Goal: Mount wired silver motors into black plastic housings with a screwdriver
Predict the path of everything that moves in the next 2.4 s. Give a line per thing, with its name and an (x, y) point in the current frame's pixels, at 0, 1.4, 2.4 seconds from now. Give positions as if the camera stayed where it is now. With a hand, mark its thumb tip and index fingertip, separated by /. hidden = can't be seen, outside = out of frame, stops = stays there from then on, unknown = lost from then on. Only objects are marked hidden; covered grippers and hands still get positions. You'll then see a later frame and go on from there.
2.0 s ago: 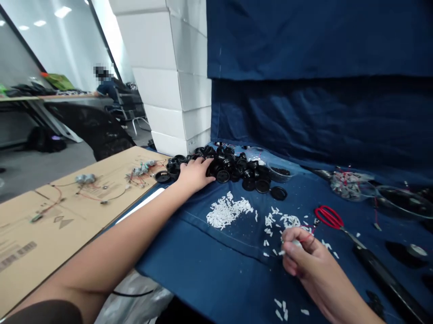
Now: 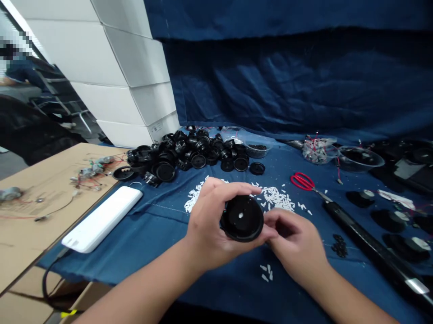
round black plastic housing: (242, 218) (267, 198) (332, 244)
black electric screwdriver: (375, 250) (375, 250) (415, 259)
left hand: (277, 240)/(258, 197) (281, 219)/(290, 183) (385, 244)/(393, 240)
right hand: (253, 226)/(256, 230) (321, 267)/(324, 239) outside/(417, 274)

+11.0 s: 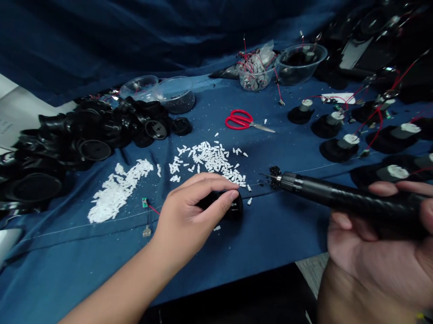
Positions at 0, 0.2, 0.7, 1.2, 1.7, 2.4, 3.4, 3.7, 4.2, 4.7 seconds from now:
round black plastic housing: (227, 205) (227, 205) (225, 205) (228, 208) (225, 205) (231, 209) (228, 210) (224, 210) (203, 196) hidden
black electric screwdriver: hidden (360, 201) (358, 204) (352, 208) (351, 209) (343, 216) (353, 220) (328, 164) (300, 163) (300, 163)
left hand: (233, 193)/(240, 190) (233, 195)/(239, 191) (231, 195)/(241, 189) (231, 200)/(242, 191) (239, 213)/(242, 185) (241, 232)/(244, 188) (240, 231)/(243, 189) (235, 224)/(237, 200) (219, 222)/(204, 194) unknown

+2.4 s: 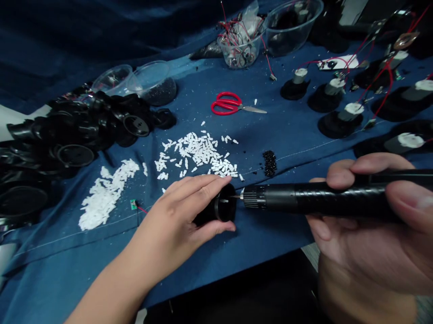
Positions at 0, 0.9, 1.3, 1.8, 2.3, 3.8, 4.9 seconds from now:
round black plastic housing: (220, 204) (217, 206) (214, 206) (175, 196) hidden hidden hidden
black electric screwdriver: (345, 199) (356, 203) (327, 143) (295, 145) stops
left hand: (233, 227)/(232, 180) (232, 227)/(231, 182) (227, 219)/(227, 194) (197, 224)/(177, 194) unknown
right hand: (376, 191)/(361, 170) (412, 193)/(365, 177) (421, 127)/(367, 135) (317, 184)/(282, 159) unknown

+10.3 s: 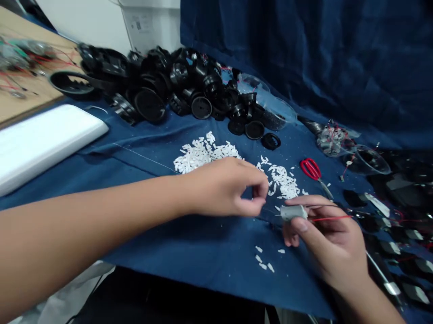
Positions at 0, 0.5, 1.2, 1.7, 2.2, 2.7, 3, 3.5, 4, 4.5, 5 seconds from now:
wired silver motor: (293, 213) (337, 208) (269, 229) (267, 229) (270, 230) (273, 228) (264, 228) (269, 231) (274, 235) (338, 193) (291, 214)
round black plastic housing: hidden hidden hidden hidden hidden hidden hidden hidden hidden (237, 115) (242, 214)
left hand: (254, 199)/(256, 200) (254, 220)/(258, 236) (252, 228)/(252, 221) (250, 225)/(251, 221) (253, 229)/(256, 229) (272, 252)/(260, 249) (266, 254)/(258, 255) (257, 241)/(253, 240) (267, 232)/(267, 217) (239, 128)/(238, 119) (247, 225)/(242, 201)
right hand: (292, 219)/(287, 204) (332, 213)/(320, 201) (263, 238)/(265, 221) (259, 236)/(262, 224) (258, 236)/(267, 228) (265, 235)/(270, 235) unknown

